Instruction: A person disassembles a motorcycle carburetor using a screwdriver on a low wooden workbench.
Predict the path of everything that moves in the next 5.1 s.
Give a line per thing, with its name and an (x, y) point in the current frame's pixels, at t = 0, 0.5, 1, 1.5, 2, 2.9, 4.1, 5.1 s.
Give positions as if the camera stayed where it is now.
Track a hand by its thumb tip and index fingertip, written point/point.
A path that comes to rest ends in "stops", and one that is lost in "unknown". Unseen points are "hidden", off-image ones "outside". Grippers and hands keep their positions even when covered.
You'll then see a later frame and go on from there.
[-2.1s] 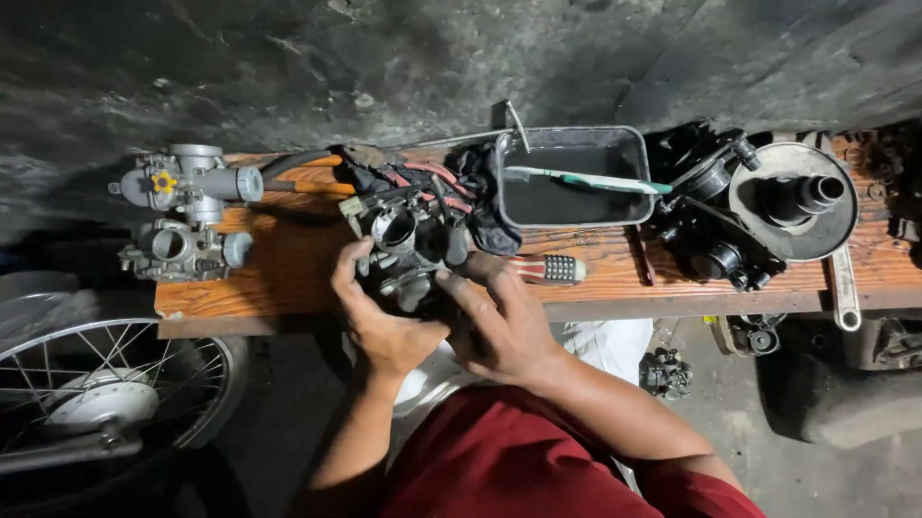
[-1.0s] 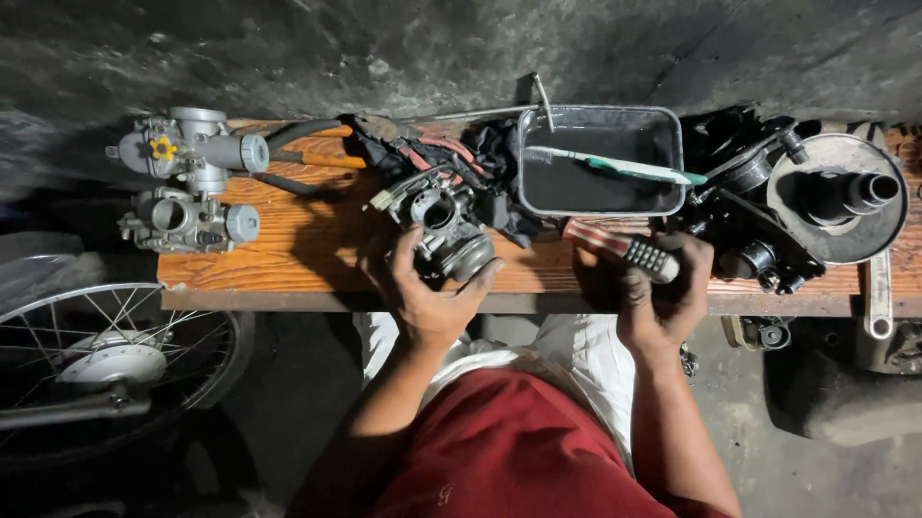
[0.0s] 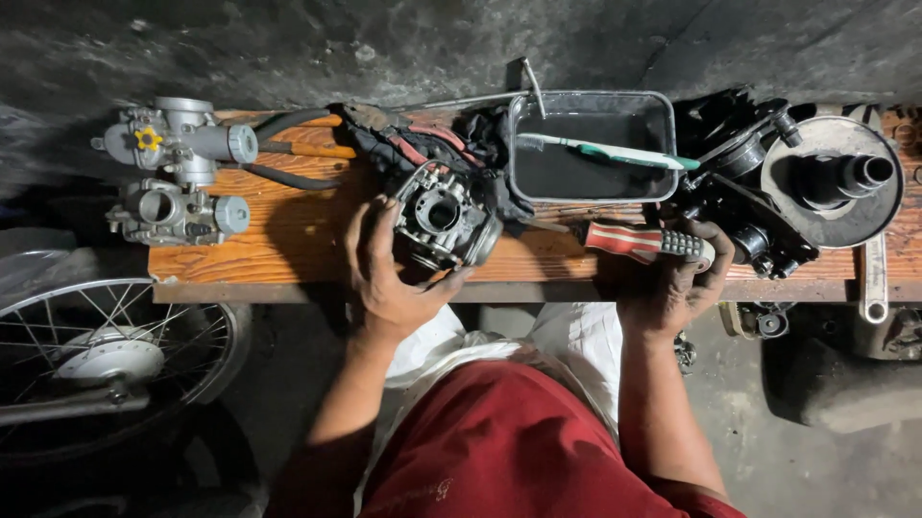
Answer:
screwdriver with stars-and-stripes handle: (634, 242) (634, 244) (623, 241) (610, 244) stops
left hand: (472, 259)/(393, 203) (483, 258)/(416, 194) (465, 258)/(437, 190) (475, 249)/(467, 183) (484, 244)/(461, 182) (494, 242)/(456, 188) (493, 244)/(454, 190) (497, 237)/(454, 186)
right hand: (713, 255)/(697, 233) (713, 256)/(697, 236) (699, 253)/(683, 223) (692, 252)/(674, 227) (686, 250)/(665, 225) (683, 250)/(667, 222) (681, 255)/(666, 226) (690, 253)/(668, 223)

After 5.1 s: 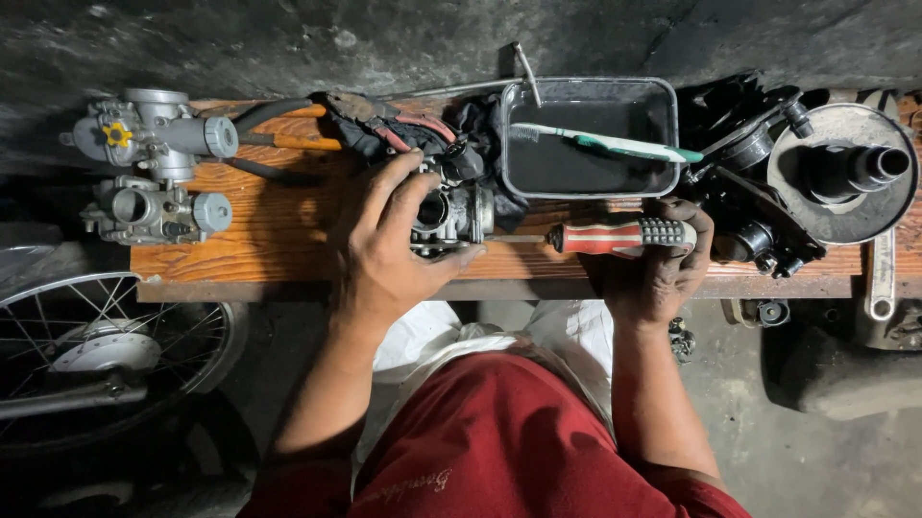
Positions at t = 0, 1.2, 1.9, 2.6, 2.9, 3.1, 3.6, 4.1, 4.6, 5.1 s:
right hand: (691, 252)/(668, 219) (678, 225)/(656, 206) (674, 237)/(659, 219) (689, 239)/(669, 217) (676, 239)/(666, 212) (684, 236)/(670, 217) (660, 258)/(664, 222) (664, 249)/(668, 214) (660, 245)/(668, 210) (664, 235)/(664, 207)

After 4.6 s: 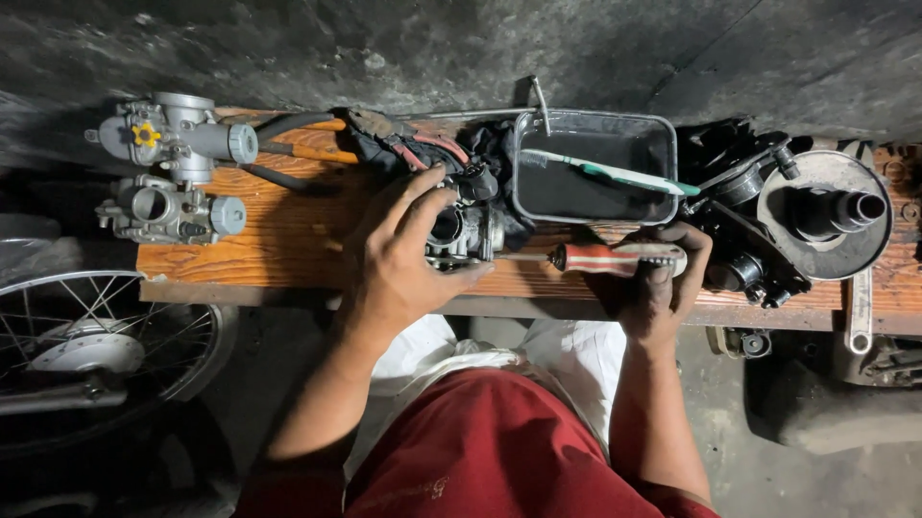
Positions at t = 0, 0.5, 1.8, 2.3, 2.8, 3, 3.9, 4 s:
right hand: (662, 268)/(668, 236) (666, 259)/(664, 233) (641, 281)/(665, 234) (631, 281)/(665, 236) (630, 276)/(666, 240) (632, 286)/(664, 237) (638, 273)/(662, 235) (627, 285)/(665, 241)

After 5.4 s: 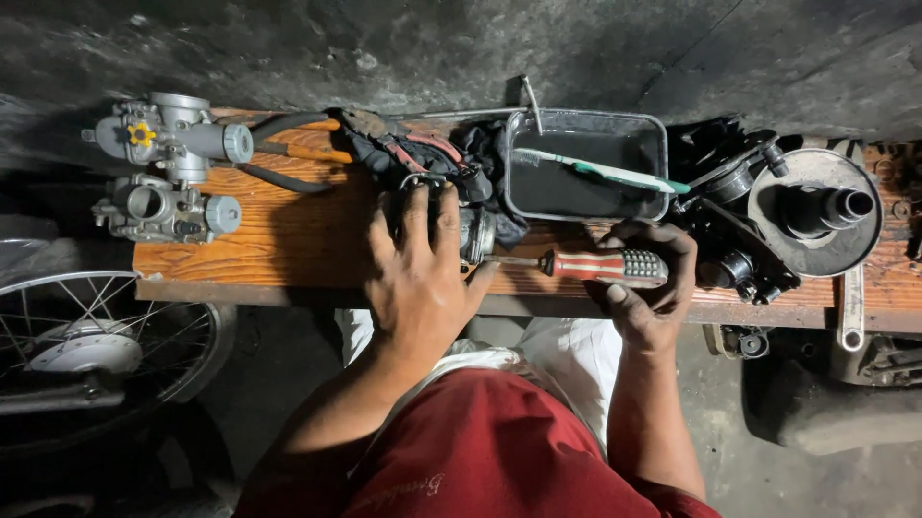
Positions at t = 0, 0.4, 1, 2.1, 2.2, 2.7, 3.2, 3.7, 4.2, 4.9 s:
right hand: (613, 292)/(652, 234) (623, 284)/(657, 237) (631, 285)/(652, 244) (622, 301)/(658, 243) (623, 305)/(658, 238) (647, 274)/(633, 240) (631, 277)/(640, 224) (614, 282)/(645, 224) (621, 293)/(652, 229) (632, 289)/(661, 232)

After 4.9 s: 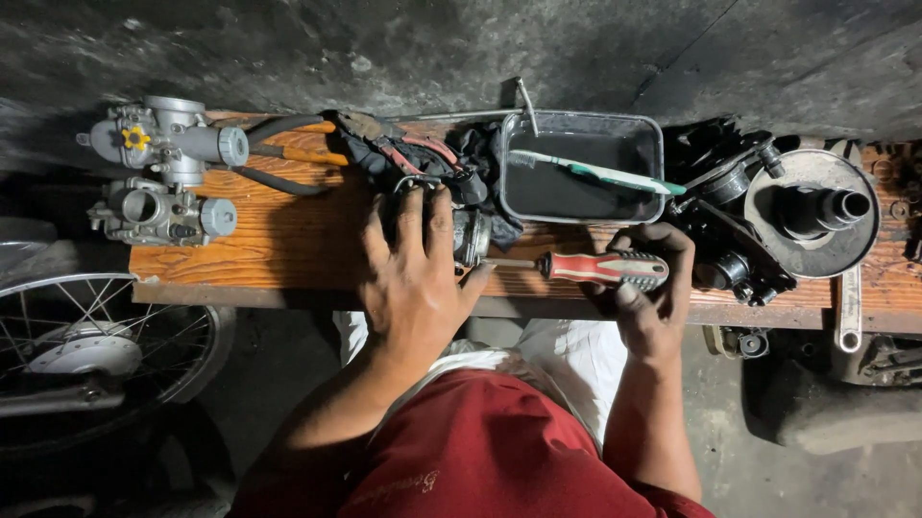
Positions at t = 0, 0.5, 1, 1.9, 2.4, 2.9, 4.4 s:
metal carburetor with round cap: (447, 226) (447, 227) (447, 228) (446, 229) (448, 228) (443, 230) (411, 233)
screwdriver with stars-and-stripes handle: (588, 268) (586, 272) (585, 274) (606, 267) (607, 292) (614, 294) (568, 262)
left hand: (481, 268)/(447, 189) (479, 269)/(445, 189) (482, 267)/(447, 189) (486, 261)/(445, 189) (485, 266)/(450, 189) (481, 258)/(448, 193) (444, 270)/(399, 200)
right hand: (622, 289)/(650, 232) (622, 302)/(645, 242) (612, 297)/(643, 256) (634, 290)/(666, 255) (631, 307)/(654, 281) (639, 309)/(662, 283) (587, 276)/(627, 258)

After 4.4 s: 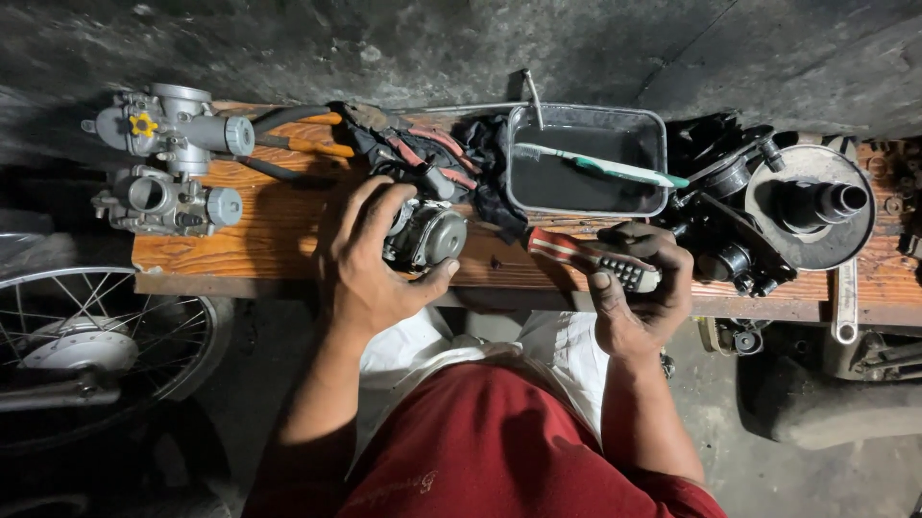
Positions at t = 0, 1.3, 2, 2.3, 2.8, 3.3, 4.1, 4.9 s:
screwdriver with stars-and-stripes handle: (578, 256) (569, 270) (560, 271) (564, 279) (570, 284) (566, 272) (559, 268) (560, 257)
left hand: (454, 264)/(409, 194) (456, 263)/(410, 193) (457, 258)/(413, 193) (453, 255)/(410, 184) (455, 251)/(413, 185) (452, 250)/(413, 188) (448, 251)/(408, 193) (451, 236)/(405, 191)
right hand: (597, 270)/(636, 251) (581, 294)/(621, 276) (582, 301)/(616, 272) (595, 307)/(636, 274) (601, 316)/(644, 290) (593, 304)/(627, 270) (575, 309)/(591, 281) (576, 282)/(627, 239)

